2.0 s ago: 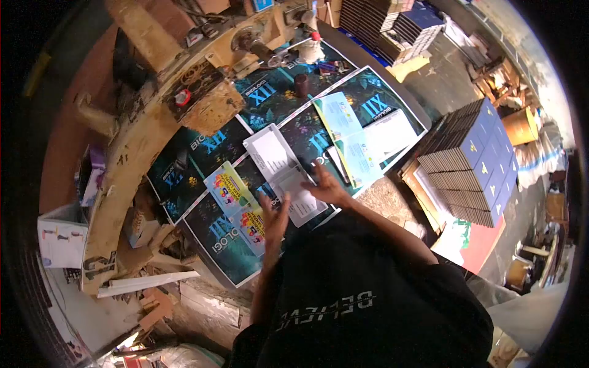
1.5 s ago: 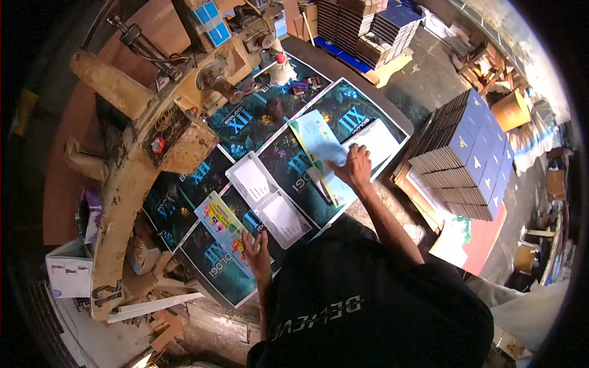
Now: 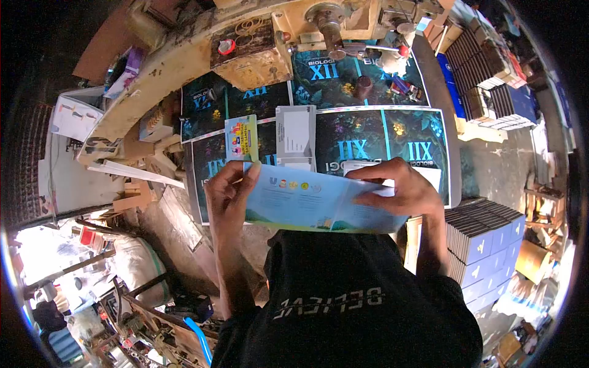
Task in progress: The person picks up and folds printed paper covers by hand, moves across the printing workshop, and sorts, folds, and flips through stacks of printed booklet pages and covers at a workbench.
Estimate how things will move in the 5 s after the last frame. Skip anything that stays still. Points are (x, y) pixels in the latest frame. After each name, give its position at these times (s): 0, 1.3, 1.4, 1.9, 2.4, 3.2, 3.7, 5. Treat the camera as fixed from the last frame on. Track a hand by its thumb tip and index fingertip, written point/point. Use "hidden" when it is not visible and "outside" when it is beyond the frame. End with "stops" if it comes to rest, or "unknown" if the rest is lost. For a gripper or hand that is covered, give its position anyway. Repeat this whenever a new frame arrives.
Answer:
light blue printed cover sheet: (324, 200) (238, 172) (233, 174) (252, 177) (409, 133) stops
thick stack of white booklet pages: (391, 177) (391, 177) (391, 177) (391, 177) (391, 177) (395, 203) (390, 190) (388, 187)
left hand: (258, 171)/(258, 169) (153, 185)/(149, 175) (155, 186)/(150, 173) (168, 189)/(167, 177) (326, 180)/(320, 163) (347, 182)/(342, 164) (338, 171)/(345, 163) (335, 177)/(336, 165)
right hand: (363, 199)/(349, 176) (374, 155)/(372, 136) (351, 161)/(355, 132) (324, 170)/(315, 159) (446, 148)/(453, 147) (431, 201)/(436, 200) (430, 210)/(436, 197) (424, 205)/(427, 201)

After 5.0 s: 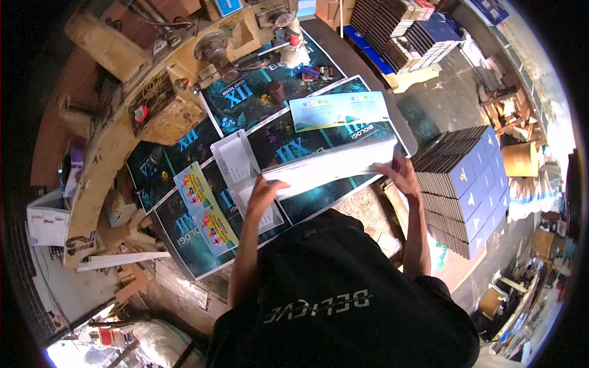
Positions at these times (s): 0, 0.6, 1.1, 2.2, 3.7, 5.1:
thick stack of white booklet pages: (329, 167) (307, 158) (263, 184) (232, 202) (199, 188) (146, 205)
left hand: (285, 183)/(282, 172) (267, 213)/(262, 193) (262, 185)/(256, 167) (244, 207)/(257, 184) (220, 210)/(221, 196) (174, 179)/(191, 173)
right hand: (379, 166)/(381, 161) (323, 159)/(321, 152) (297, 183)/(291, 168) (282, 206)/(268, 194) (273, 200)/(256, 194) (230, 272)/(204, 239)

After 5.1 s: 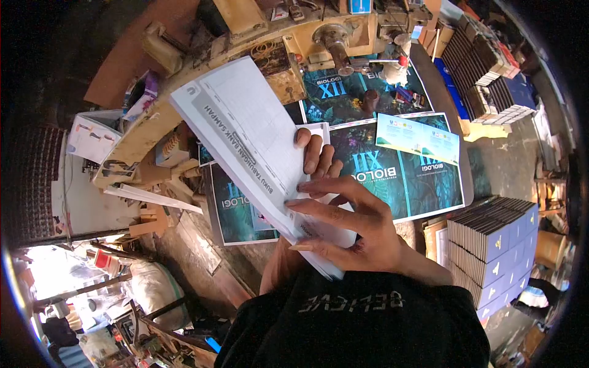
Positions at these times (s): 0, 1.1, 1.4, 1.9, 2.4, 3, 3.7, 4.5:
thick stack of white booklet pages: (262, 156) (317, 153) (308, 166) (305, 163) (307, 152) (299, 143) (310, 158) (298, 163)
thin batch of white booklet pages: hidden hidden (352, 135) (375, 153) (375, 153) (375, 153) (375, 153) hidden
left hand: (280, 144)/(300, 145) (299, 169)/(308, 156) (284, 166)/(291, 151) (287, 169)/(289, 155) (292, 169)/(292, 152) (304, 165)/(298, 161) (297, 167)/(291, 156) (276, 174)/(275, 161)
right hand: (307, 252)/(300, 212) (369, 187)/(358, 168) (384, 177)/(380, 175) (378, 182)/(384, 171) (357, 197)/(359, 189) (361, 186)/(363, 175) (351, 188)/(354, 184) (396, 158)/(399, 153)

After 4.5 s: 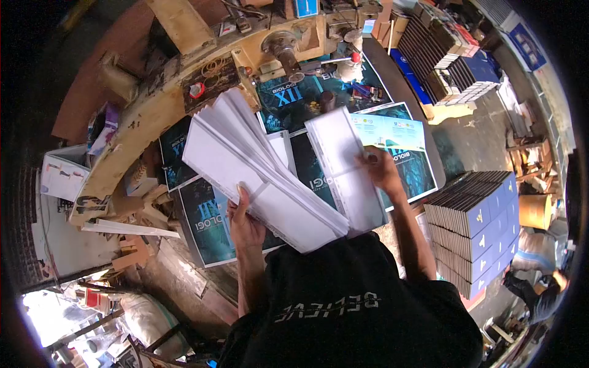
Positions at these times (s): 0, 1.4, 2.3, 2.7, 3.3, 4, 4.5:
thick stack of white booklet pages: (260, 177) (279, 164) (273, 178) (278, 177) (281, 186) (277, 192) (271, 204)
left hand: (239, 191)/(238, 178) (269, 185)/(266, 178) (259, 190)/(253, 180) (258, 192)/(248, 182) (258, 202)/(253, 189) (275, 220)/(264, 204) (273, 223)/(261, 199)
right hand: (359, 155)/(361, 149) (340, 164)/(346, 155) (348, 165)/(350, 141) (335, 173)/(332, 171) (341, 183)/(339, 181) (322, 216)/(322, 209) (320, 221)/(313, 212)

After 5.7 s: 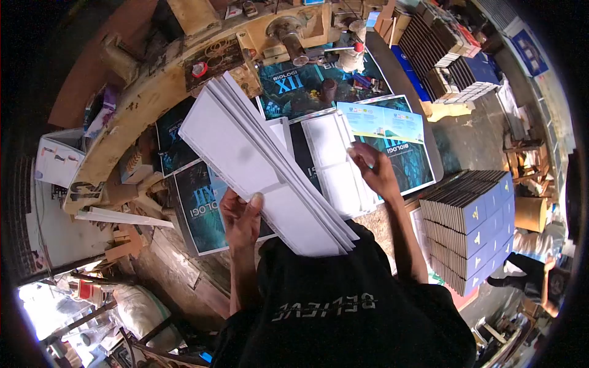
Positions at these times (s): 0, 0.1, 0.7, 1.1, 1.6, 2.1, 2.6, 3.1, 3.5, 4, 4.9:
thick stack of white booklet pages: (267, 172) (270, 172) (266, 187) (270, 160) (335, 165) (329, 161) (335, 158) (326, 137) (344, 146) (346, 145) (335, 147)
left hand: (257, 198)/(248, 178) (260, 199)/(252, 179) (260, 204)/(255, 188) (261, 189)/(254, 170) (341, 180)/(314, 171) (330, 177)/(326, 172) (332, 172)/(324, 168) (316, 163)/(314, 150) (341, 157)/(334, 137) (336, 154)/(327, 140) (342, 158)/(337, 143)
right hand: (353, 158)/(354, 145) (338, 175)/(331, 159) (320, 209)/(312, 201) (312, 190)/(311, 171) (354, 170)/(370, 156) (339, 172)/(349, 169) (346, 168)/(356, 163) (349, 167)/(355, 149) (362, 161)/(379, 128) (366, 158)/(375, 134) (356, 163)/(371, 139)

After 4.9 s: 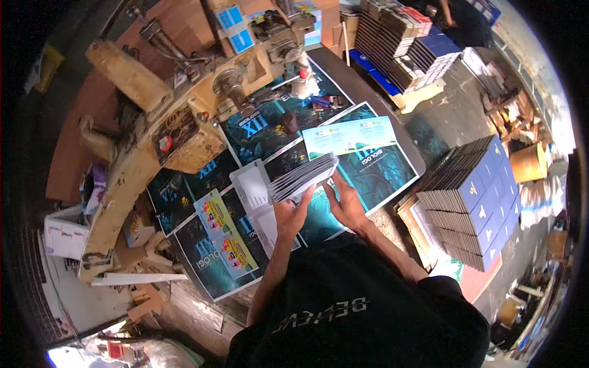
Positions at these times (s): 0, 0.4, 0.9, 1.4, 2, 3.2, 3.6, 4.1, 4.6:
light blue printed cover sheet: (350, 137) (350, 137) (350, 137) (348, 137) (359, 146) (226, 328) outside outside (148, 365)
thick stack of white booklet pages: (305, 178) (277, 165) (304, 189) (301, 186) (301, 186) (301, 186) (301, 186) hidden hidden
left hand: (311, 189)/(303, 176) (301, 182)/(286, 170) (264, 227)/(251, 216) (270, 251)/(266, 239) (281, 235)/(275, 223) (194, 335)/(187, 338) outside outside outside
right hand: (327, 189)/(334, 162) (329, 211)/(329, 189) (326, 221)/(335, 217) (356, 148)/(358, 114) (378, 154)/(372, 152) (215, 321)/(214, 317) (164, 349)/(165, 346) outside/(159, 367) outside

